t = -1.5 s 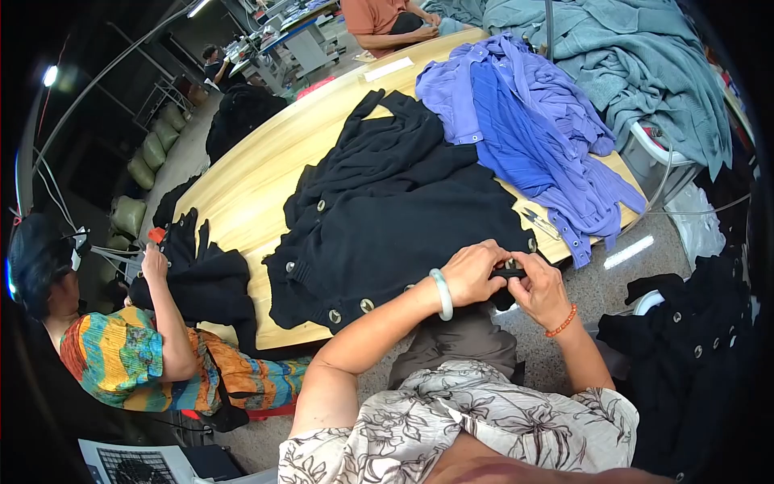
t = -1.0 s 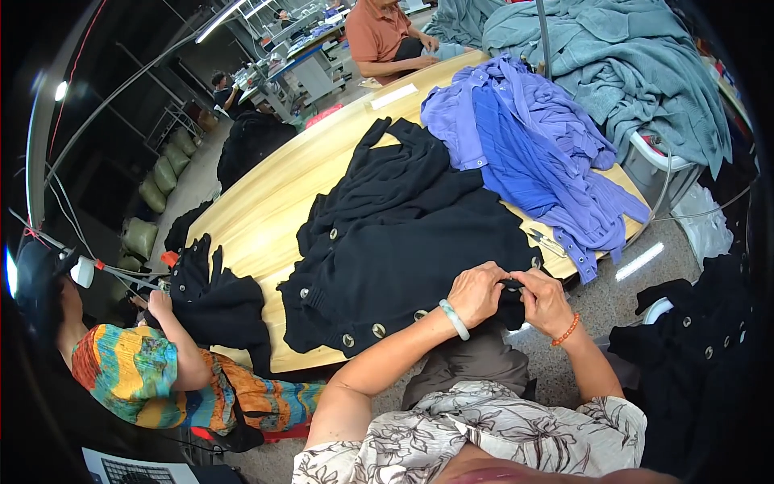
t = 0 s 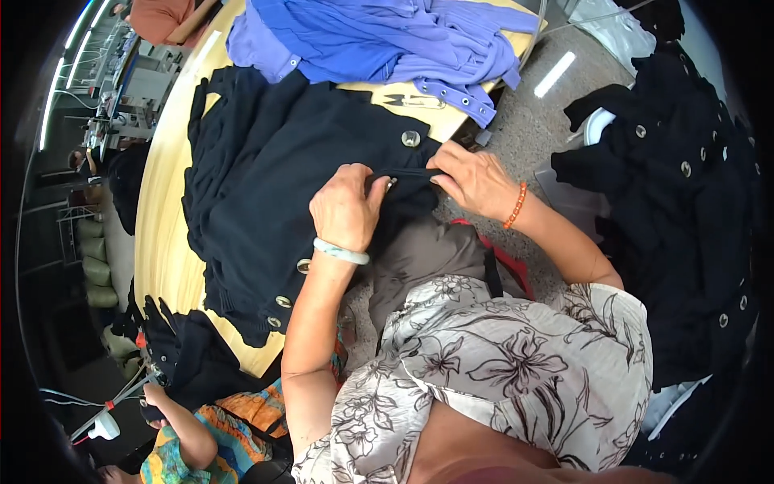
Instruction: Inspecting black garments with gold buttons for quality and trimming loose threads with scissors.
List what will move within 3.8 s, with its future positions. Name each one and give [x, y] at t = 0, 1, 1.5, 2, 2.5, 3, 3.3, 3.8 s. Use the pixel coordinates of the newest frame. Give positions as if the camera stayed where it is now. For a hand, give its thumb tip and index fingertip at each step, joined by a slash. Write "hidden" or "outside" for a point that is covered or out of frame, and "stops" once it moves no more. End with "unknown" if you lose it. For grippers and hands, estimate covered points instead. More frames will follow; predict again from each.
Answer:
black cardigan with gold buttons: [312, 194] [305, 210] [304, 215] [301, 219] [294, 204] [288, 202] [294, 200] [299, 203]
left hand: [384, 180]/[366, 174] [429, 141]/[423, 140] [430, 135]/[428, 136] [432, 138]/[429, 139] [423, 141]/[422, 139] [421, 156]/[424, 149] [421, 176]/[417, 156] [414, 169]/[413, 158]
right hand: [439, 179]/[438, 168] [448, 168]/[445, 156] [446, 162]/[438, 145] [444, 167]/[435, 152] [442, 166]/[434, 146] [434, 171]/[427, 139] [435, 172]/[426, 146] [440, 171]/[427, 148]

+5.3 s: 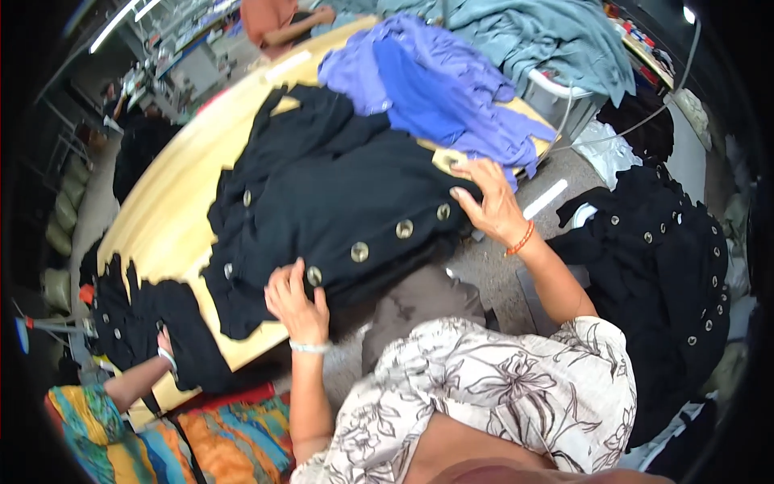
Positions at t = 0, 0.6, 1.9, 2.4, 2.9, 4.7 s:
black cardigan with gold buttons: [353, 218] [321, 228] [675, 332] [685, 283] stops
black cardigan with gold buttons: hidden hidden [370, 210] [370, 210] [370, 210] [297, 247]
left hand: [316, 291]/[299, 259] [268, 274]/[244, 267] [437, 242]/[453, 215] [364, 234]/[365, 208] [234, 280]/[215, 258] [167, 220]/[161, 211]
right hand: [460, 191]/[460, 169] [390, 259]/[377, 171] [708, 276]/[713, 278] [653, 173]/[652, 163] [369, 263]/[322, 224] unknown

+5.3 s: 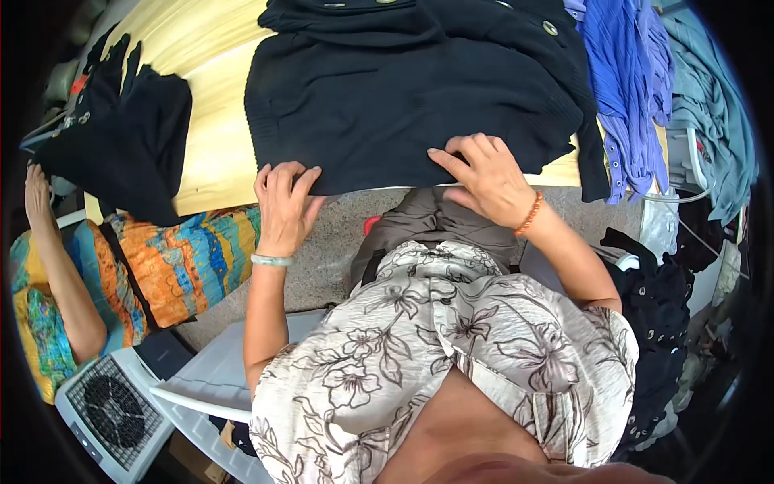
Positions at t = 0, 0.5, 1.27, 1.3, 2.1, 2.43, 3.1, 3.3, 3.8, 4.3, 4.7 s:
black cardigan with gold buttons: [411, 103] [445, 71] [460, 58] [460, 56] [443, 65] [532, 56] [499, 78] [493, 78] [461, 84] [474, 74] [489, 78]
left hand: [318, 200]/[316, 170] [315, 187]/[329, 171] [244, 72]/[248, 62] [240, 51]/[247, 41] [268, 11]/[258, 22] [275, 53]/[259, 37] [363, 124]/[354, 105] [374, 147]/[370, 132] [398, 155]/[397, 148] [381, 97]/[381, 88] [373, 97]/[371, 97]
right hand: [456, 187]/[445, 155] [405, 207]/[402, 138] [608, 90]/[591, 67] [602, 77]/[587, 57] [532, 17]/[550, 47] [671, 37]/[650, 35] [453, 126]/[451, 100] [394, 163]/[384, 135] [423, 164]/[422, 152] [408, 142]/[412, 130] [391, 124]/[396, 108]

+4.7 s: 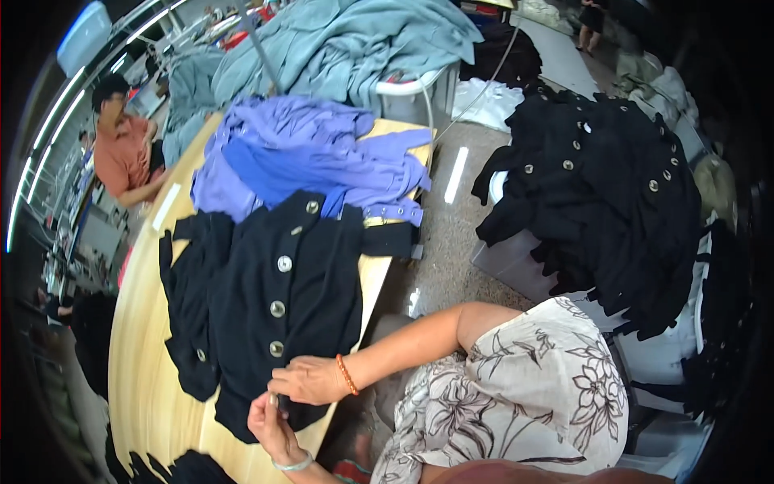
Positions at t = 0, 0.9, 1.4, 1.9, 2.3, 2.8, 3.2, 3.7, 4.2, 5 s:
left hand: [271, 395]/[270, 395] [272, 395]/[270, 393] [275, 388]/[264, 382] [286, 347]/[284, 349] [284, 351]/[283, 349] [283, 353]/[284, 351] [309, 374]/[295, 358] [295, 371]/[291, 362] [300, 375]/[296, 364] [294, 362]/[286, 357]
right hand: [292, 397]/[281, 390] [297, 390]/[292, 385] [319, 362]/[315, 357] [313, 353]/[306, 349] [304, 359]/[290, 345] [305, 364]/[288, 348] [312, 361]/[299, 349] [312, 367]/[298, 355] [317, 365]/[305, 357] [337, 328]/[333, 324]

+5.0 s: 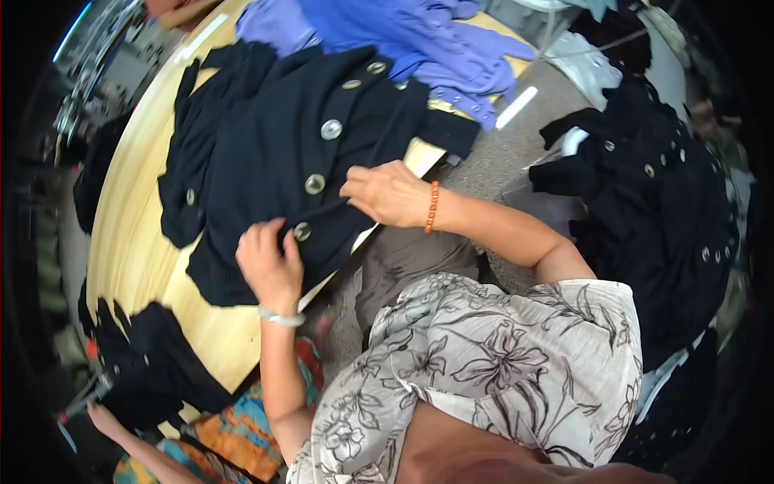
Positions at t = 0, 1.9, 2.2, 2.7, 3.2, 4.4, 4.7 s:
black cardigan with gold buttons: [302, 175] [301, 157] [306, 161] [308, 161] [297, 163] [293, 167] [298, 169]
left hand: [290, 229]/[283, 221] [325, 184]/[325, 170] [336, 154]/[331, 137] [334, 157]/[333, 158] [333, 183]/[340, 168] [365, 147]/[364, 145] [372, 146]/[366, 147]
right hand: [352, 203]/[348, 197] [363, 179]/[367, 174] [360, 183]/[368, 174] [348, 181]/[346, 156] [353, 184]/[347, 168] [389, 172]/[386, 161] [383, 171]/[384, 148]

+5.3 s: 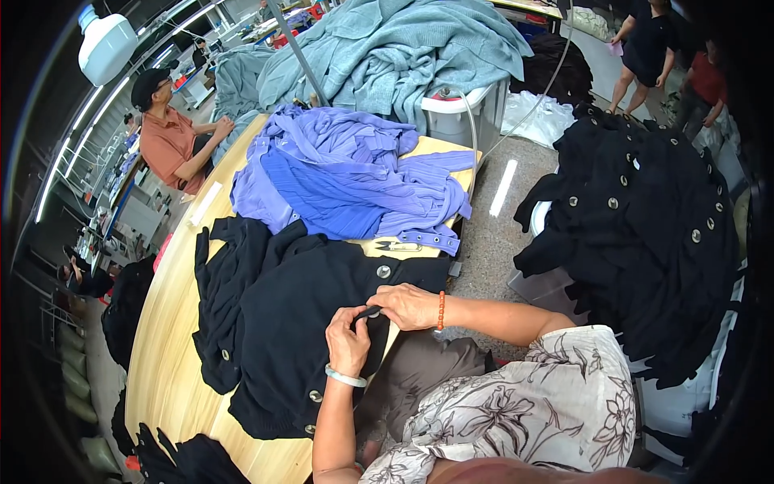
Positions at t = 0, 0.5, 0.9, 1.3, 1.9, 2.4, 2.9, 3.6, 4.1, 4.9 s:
black cardigan with gold buttons: [302, 333] [308, 320] [305, 331] [306, 326] [299, 331] [299, 331] [305, 334] [308, 352] [344, 374] [713, 366]
left hand: [361, 318]/[363, 309] [362, 314]/[355, 307] [394, 281]/[388, 272] [393, 277]/[391, 277] [394, 289]/[396, 284] [388, 294]/[390, 287] [361, 349]/[345, 337] [312, 406]/[293, 410] [408, 453]/[424, 451] [462, 355]/[478, 347]
right hand: [384, 312]/[373, 306] [403, 298]/[403, 287] [409, 298]/[413, 288] [407, 292]/[406, 281] [404, 298]/[397, 277] [413, 291]/[401, 283] [404, 281]/[409, 278] [376, 331]/[368, 327] [309, 395]/[287, 377] [633, 153]/[626, 135]

